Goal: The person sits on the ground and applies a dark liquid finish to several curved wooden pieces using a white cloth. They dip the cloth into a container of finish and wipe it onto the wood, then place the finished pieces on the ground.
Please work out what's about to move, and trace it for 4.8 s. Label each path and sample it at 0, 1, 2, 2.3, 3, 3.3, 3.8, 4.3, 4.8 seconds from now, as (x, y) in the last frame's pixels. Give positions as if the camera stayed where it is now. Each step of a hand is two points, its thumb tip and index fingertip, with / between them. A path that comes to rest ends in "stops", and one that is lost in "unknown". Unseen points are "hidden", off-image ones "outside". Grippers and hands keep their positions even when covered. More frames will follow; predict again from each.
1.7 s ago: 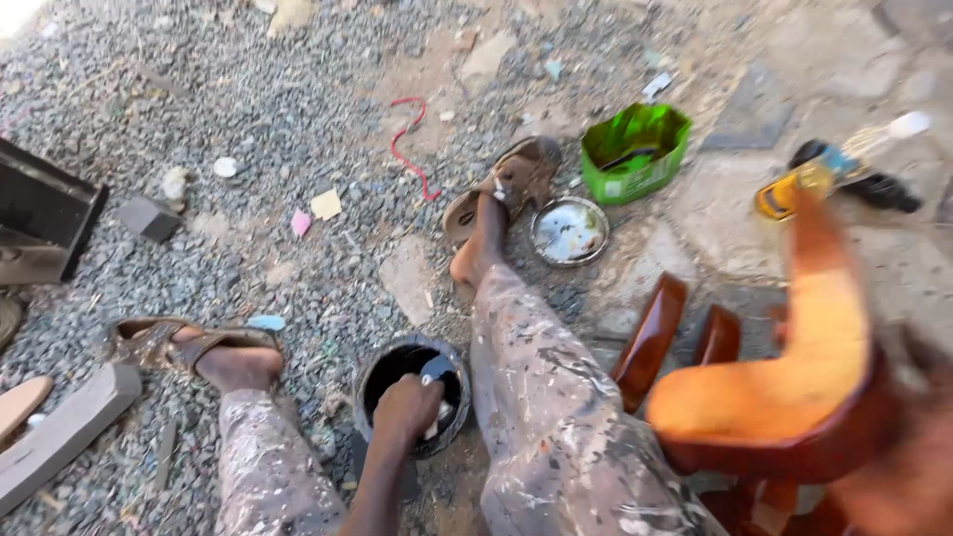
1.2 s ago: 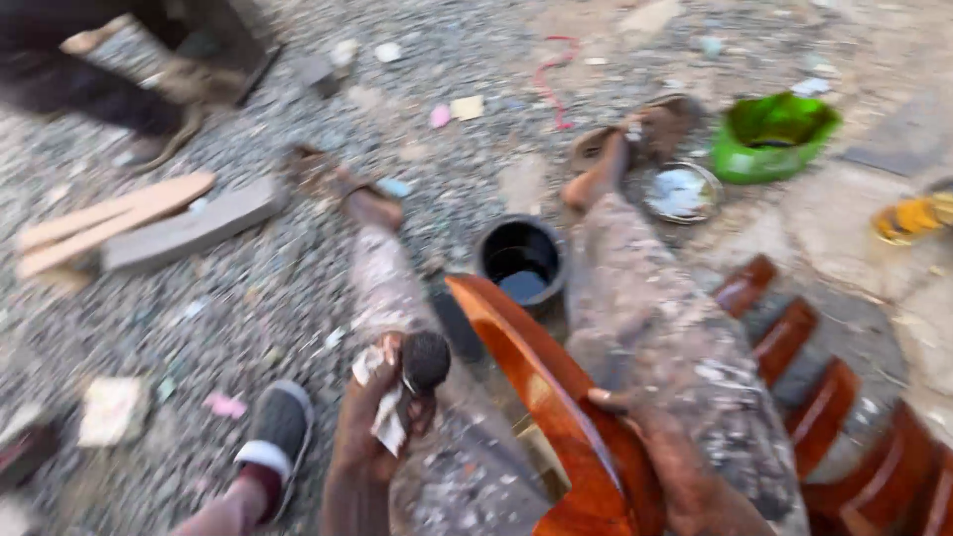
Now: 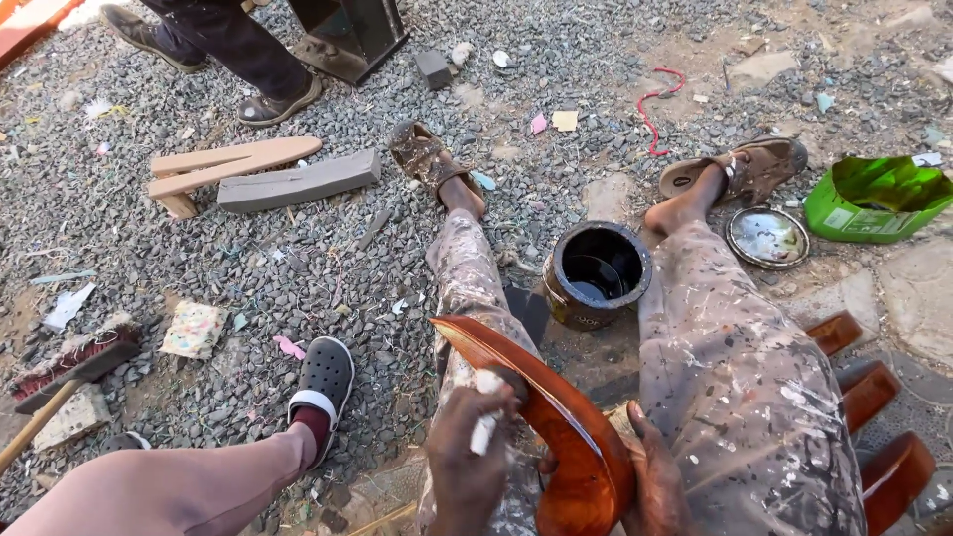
curved wooden piece: (566, 424) (561, 409) (515, 411) (533, 398) (509, 406) (516, 417) (524, 428) (550, 414) (560, 387)
stained white cloth pad: (491, 405) (573, 472) (424, 309) (455, 304) (416, 305) (468, 387) (426, 320) (524, 428) (609, 502)
left hand: (518, 416)/(513, 399) (594, 489)/(589, 487) (431, 310)/(433, 303) (473, 299)/(467, 307) (427, 304)/(421, 305) (481, 388)/(484, 381) (423, 325)/(440, 316) (522, 446)/(543, 434) (629, 533)/(635, 534)
right hand: (637, 408)/(562, 419) (641, 413)/(567, 432) (665, 265)/(637, 253) (622, 407)/(578, 382) (601, 436)/(572, 401) (611, 431)/(565, 391) (627, 415)/(570, 383) (654, 394)/(576, 379) (659, 395)/(594, 401)

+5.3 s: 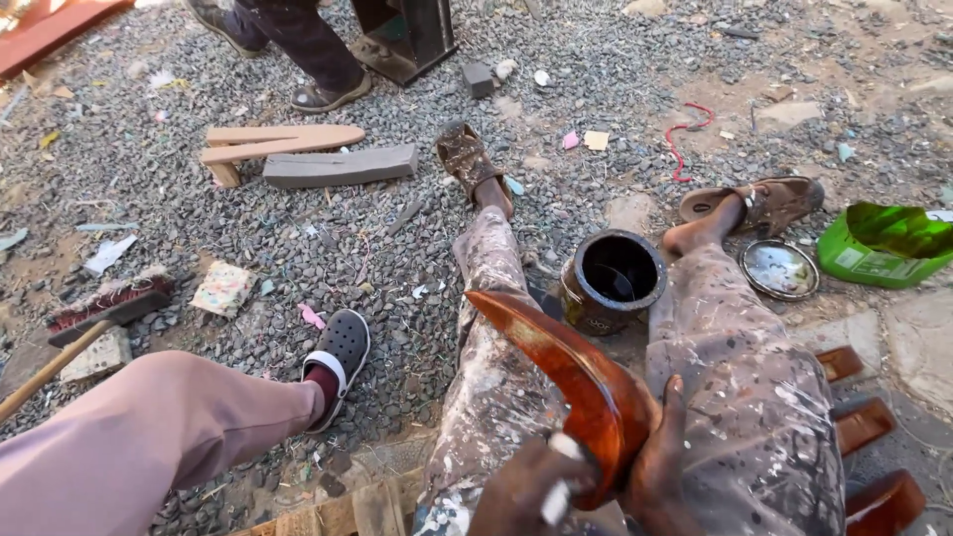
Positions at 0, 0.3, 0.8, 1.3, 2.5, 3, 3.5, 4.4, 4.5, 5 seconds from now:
curved wooden piece: (588, 387) (592, 390) (591, 386) (603, 380) (559, 403) (540, 408) (514, 387) (514, 382) (520, 388) (534, 398)
stained white cloth pad: (563, 469) (561, 484) (575, 455) (515, 449) (480, 463) (478, 417) (491, 281) (460, 263) (477, 286) (489, 302)
left hand: (579, 502)/(582, 482) (587, 518)/(582, 505) (583, 489)/(604, 462) (537, 476)/(536, 450) (504, 467)/(504, 455) (500, 412)/(506, 399) (493, 293)/(488, 285) (474, 265)/(466, 271) (493, 288)/(488, 287) (493, 312)/(503, 303)
right hand: (677, 383)/(604, 366) (681, 384)/(611, 369) (676, 376)/(600, 369) (690, 381)/(615, 371) (654, 396)/(581, 370) (610, 406)/(590, 356) (536, 432)/(582, 357) (574, 423)/(596, 355) (587, 412)/(596, 351) (605, 407)/(603, 355)

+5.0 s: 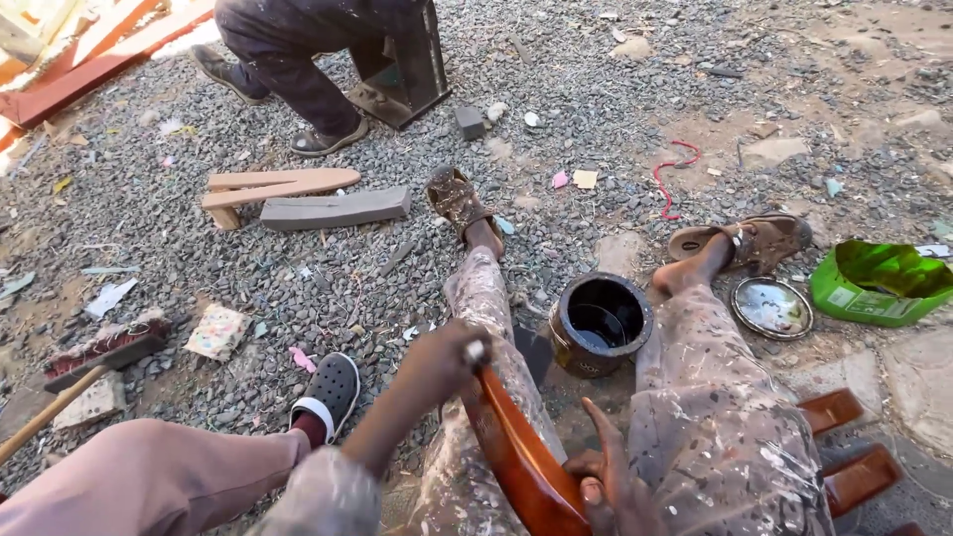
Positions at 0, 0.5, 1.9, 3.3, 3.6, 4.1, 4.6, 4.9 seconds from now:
curved wooden piece: (521, 454) (567, 441) (843, 340) (699, 495) (736, 514) (774, 512) (752, 530) (741, 530)
stained white cloth pad: (475, 353) (402, 373) (578, 331) (407, 444) (494, 460) (598, 486) (682, 467) (668, 456)
left hand: (480, 364)/(489, 354) (418, 364)/(422, 354) (581, 332)/(572, 329) (393, 417)/(415, 398) (483, 434)/(495, 434) (622, 476)/(619, 456) (719, 476)/(722, 460) (680, 478)/(702, 457)
right hand: (592, 468)/(592, 406) (644, 462)/(605, 410) (859, 403)/(888, 359) (807, 469)/(772, 445) (840, 473)/(808, 457) (859, 462)/(825, 441) (839, 502)/(795, 472) (820, 485)/(762, 464)

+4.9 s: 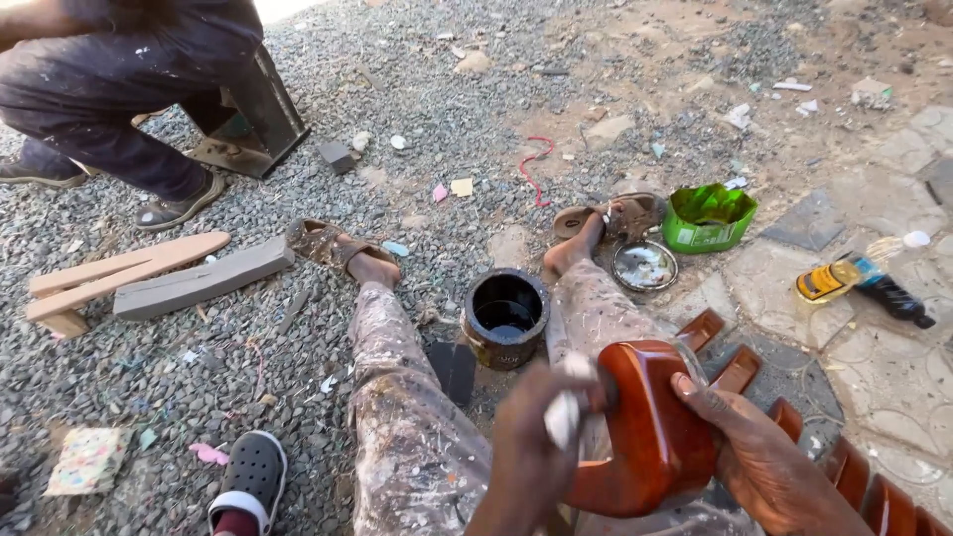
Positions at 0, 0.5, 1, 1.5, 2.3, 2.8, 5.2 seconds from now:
curved wooden piece: (648, 439) (654, 431) (649, 414) (660, 425) (613, 454) (611, 445) hidden
stained white cloth pad: (573, 399) (604, 422) (577, 440) (552, 469) (586, 368) (586, 369) hidden
left hand: (589, 414)/(597, 388) (629, 449)/(636, 423) (588, 471)/(601, 443) (573, 456)/(572, 454) (617, 371)/(613, 364) (580, 373)/(601, 369) unknown
right hand: (688, 378)/(649, 379) (688, 377)/(651, 375) (694, 362)/(651, 364) (710, 368)/(674, 369) (653, 408)/(618, 399) (664, 395)/(617, 385) unknown

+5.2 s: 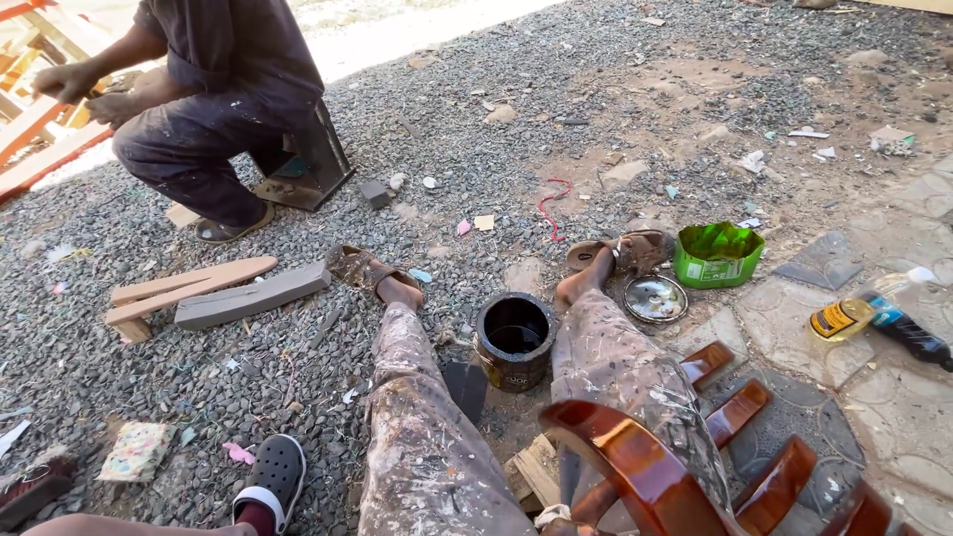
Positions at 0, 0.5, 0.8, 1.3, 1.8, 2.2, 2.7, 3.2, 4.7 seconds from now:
curved wooden piece: hidden (642, 469) (629, 420) (637, 439) (636, 414) (673, 421) (678, 411) (653, 414) (673, 394)
stained white cloth pad: hidden hidden hidden (548, 468) (526, 463) (591, 427) (624, 434) (633, 490) (604, 459)

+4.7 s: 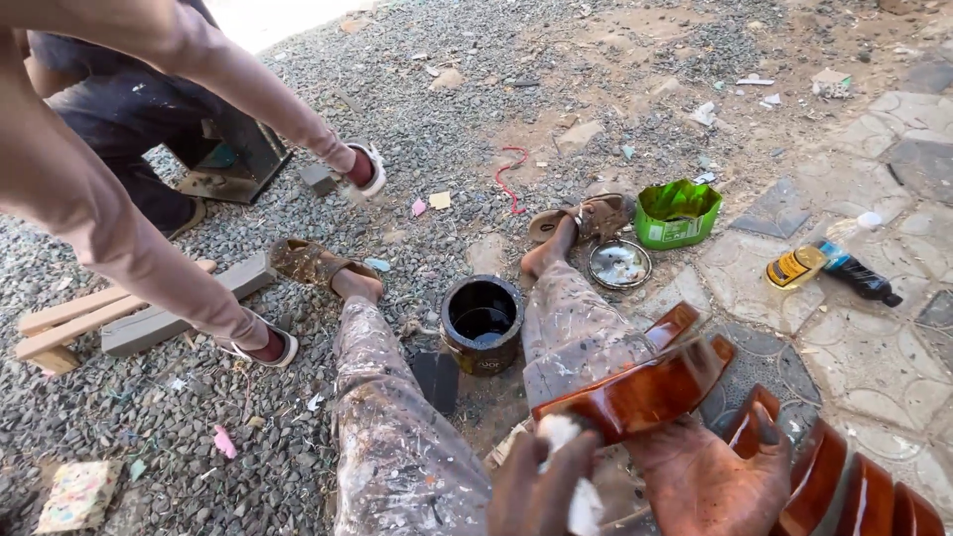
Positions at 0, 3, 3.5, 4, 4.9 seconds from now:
curved wooden piece: (637, 395) (830, 383) (830, 384) (822, 363) (822, 363)
stained white cloth pad: (570, 469) hidden hidden (616, 495) (563, 435)
right hand: (763, 411)/(675, 361) (878, 404)/(831, 391) (880, 407)/(828, 399) (815, 429)/(799, 414) (657, 483)/(649, 458)

